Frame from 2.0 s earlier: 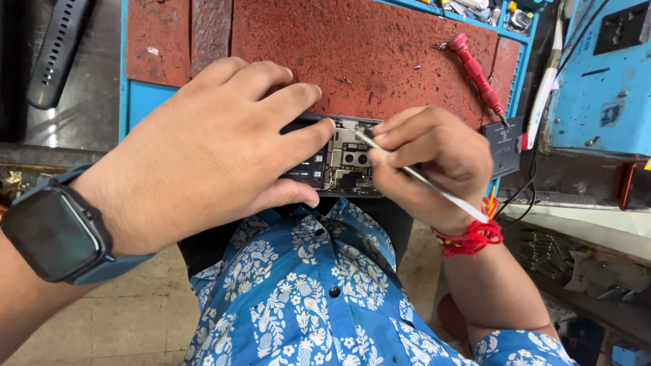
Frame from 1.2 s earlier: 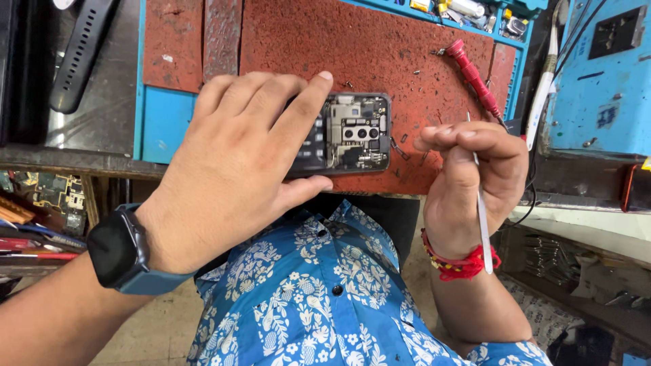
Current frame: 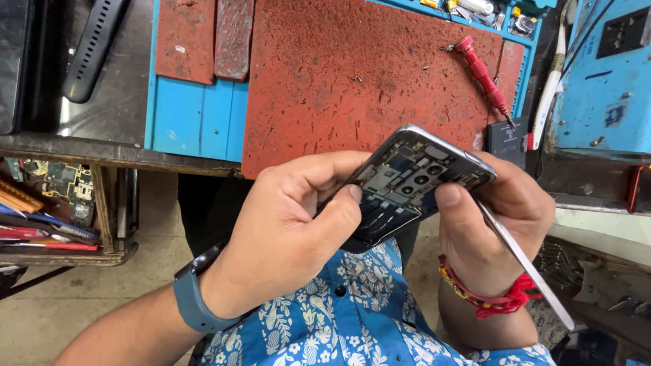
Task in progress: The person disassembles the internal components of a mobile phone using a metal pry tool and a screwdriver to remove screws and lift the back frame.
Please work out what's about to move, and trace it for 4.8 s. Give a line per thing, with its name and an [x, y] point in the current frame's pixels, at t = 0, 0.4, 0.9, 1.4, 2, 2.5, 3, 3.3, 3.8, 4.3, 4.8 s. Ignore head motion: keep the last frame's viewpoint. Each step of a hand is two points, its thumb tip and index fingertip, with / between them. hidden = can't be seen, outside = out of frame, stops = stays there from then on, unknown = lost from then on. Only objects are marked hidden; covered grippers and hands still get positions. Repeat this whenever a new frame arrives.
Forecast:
opened black smartphone: [400, 191] [403, 205] [405, 219] [405, 223] [409, 226] [412, 229] [412, 233] [404, 233] [399, 231] [389, 229] [385, 222]
metal tweezers (pry tool): [516, 250] [511, 268] [505, 278] [504, 280] [501, 277] [505, 278] [503, 282] [500, 275] [498, 270] [501, 269] [500, 248]
left hand: [360, 194]/[389, 165] [361, 211]/[387, 183] [355, 226]/[379, 196] [353, 229]/[377, 201] [351, 231]/[381, 203] [352, 237]/[381, 207] [353, 239]/[381, 210] [345, 245]/[371, 214] [347, 247]/[369, 213] [344, 247]/[368, 215] [344, 237]/[377, 186]
right hand: [453, 188]/[460, 164] [449, 211]/[463, 185] [445, 228]/[467, 205] [444, 231]/[468, 203] [442, 235]/[472, 209] [446, 238]/[472, 212] [447, 245]/[469, 216] [434, 238]/[456, 211] [433, 233]/[445, 205] [432, 233]/[445, 205] [423, 215]/[430, 202]

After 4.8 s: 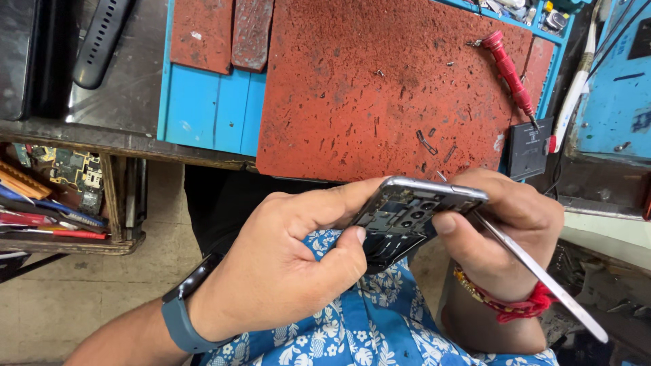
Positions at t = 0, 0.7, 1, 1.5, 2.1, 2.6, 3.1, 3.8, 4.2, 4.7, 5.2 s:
opened black smartphone: [402, 224] [395, 225] [389, 204] [319, 198] [350, 147] stops
metal tweezers (pry tool): [522, 256] [516, 254] [523, 248] [540, 237] [511, 219] [463, 189] [459, 187] [460, 189] [458, 188] stops
left hand: [360, 240]/[396, 187] [363, 232]/[394, 192] [365, 225]/[372, 152] [310, 178]/[335, 150] [346, 128]/[367, 108] [376, 195]/[383, 132] [380, 194]/[385, 124] [378, 194]/[376, 116] [381, 199]/[373, 116] [382, 189]/[377, 115] [382, 189]/[377, 115]
right hand: [441, 217]/[447, 203] [433, 214]/[437, 197] [452, 193]/[453, 176] [523, 195]/[486, 178] [492, 177]/[485, 167] [419, 164]/[446, 171] [414, 163]/[443, 174] stops

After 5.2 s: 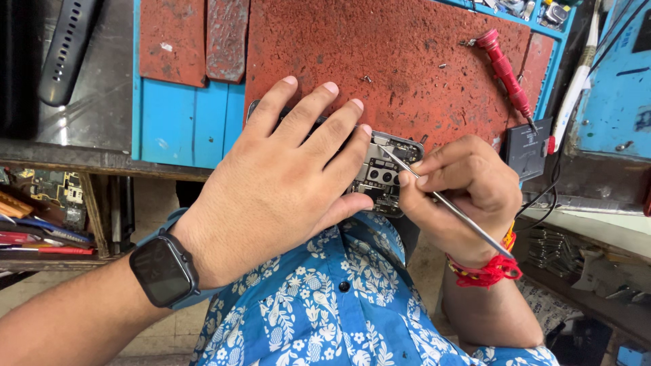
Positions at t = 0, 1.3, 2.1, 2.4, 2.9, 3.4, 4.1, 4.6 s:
metal tweezers (pry tool): [447, 202] [452, 203] [434, 212] [434, 212] [448, 211] stops
left hand: [368, 208]/[361, 130] [376, 218]/[375, 139] [375, 213]/[377, 139] [375, 213]/[379, 139] [375, 212]/[379, 138] [375, 211]/[380, 138] stops

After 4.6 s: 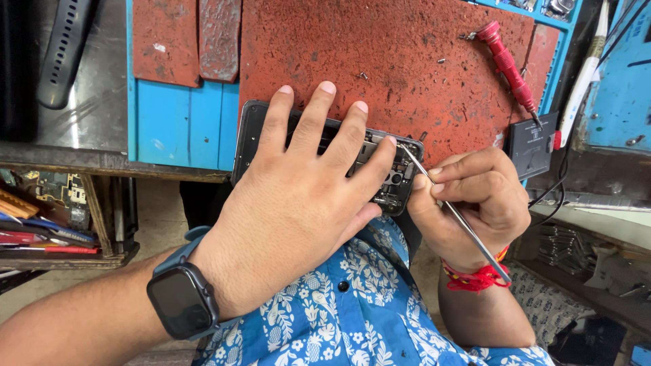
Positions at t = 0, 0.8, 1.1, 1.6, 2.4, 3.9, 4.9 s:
metal tweezers (pry tool): [456, 215] [438, 205] [441, 206] [437, 205] [469, 200] [467, 206] [465, 206]
right hand: [417, 175]/[444, 192] [425, 176]/[408, 145] [432, 174]/[417, 145] [426, 178]/[408, 146] [440, 175]/[461, 183] [420, 173]/[448, 188] [420, 175]/[448, 189]

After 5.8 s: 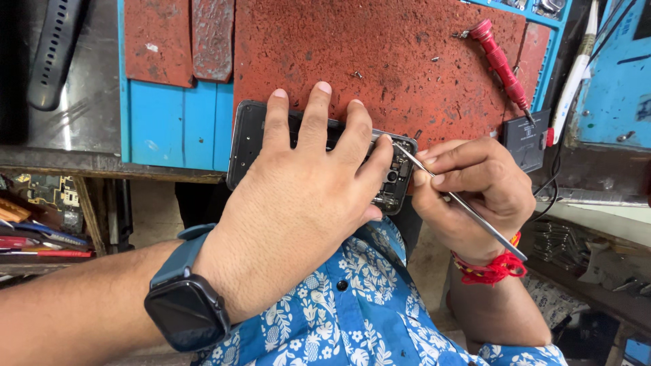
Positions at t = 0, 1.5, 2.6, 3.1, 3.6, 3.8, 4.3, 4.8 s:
opened black smartphone: [322, 159] [326, 156] [347, 195] [348, 195] [351, 200] [352, 198] [348, 202] [349, 204]
metal tweezers (pry tool): [459, 200] [472, 197] [496, 225] [498, 224] [497, 228] [488, 229] [479, 227] [482, 228]
left hand: [375, 217]/[381, 134] [378, 223]/[385, 133] [377, 218]/[409, 170] [381, 221]/[412, 176] [401, 210]/[396, 168] [409, 213]/[386, 204] [409, 212]/[384, 211] [410, 220]/[386, 218]
right hand: [414, 170]/[441, 183] [429, 165]/[453, 179] [433, 189]/[433, 165] [434, 194]/[436, 179] [429, 195]/[430, 183] [423, 198]/[425, 187] stops

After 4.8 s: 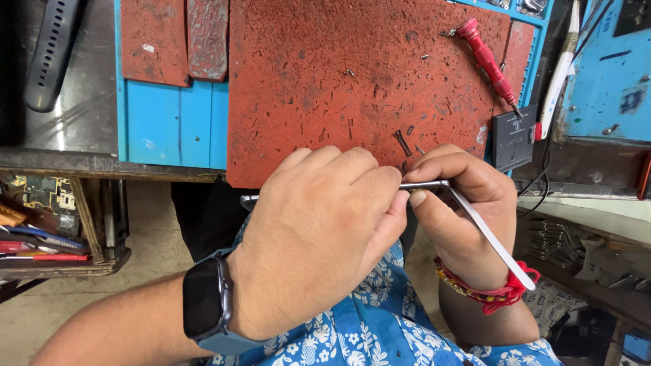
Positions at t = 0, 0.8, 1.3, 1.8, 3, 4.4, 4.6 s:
opened black smartphone: [344, 197] [338, 179] [332, 163] [329, 161] [324, 158] stops
metal tweezers (pry tool): [474, 217] [467, 216] [483, 205] [425, 193] [463, 188] [448, 178] [447, 178]
left hand: [402, 208]/[380, 207] [391, 157]/[380, 150] [386, 139]/[378, 129] [372, 217]/[373, 127] [367, 203]/[372, 115] [363, 185]/[373, 118] [360, 180]/[373, 116]
right hand: [415, 195]/[417, 182] [422, 180]/[455, 198] [451, 168]/[470, 179] [411, 155]/[398, 124] [424, 152]/[440, 152] [404, 150]/[428, 158] [405, 150]/[426, 158]

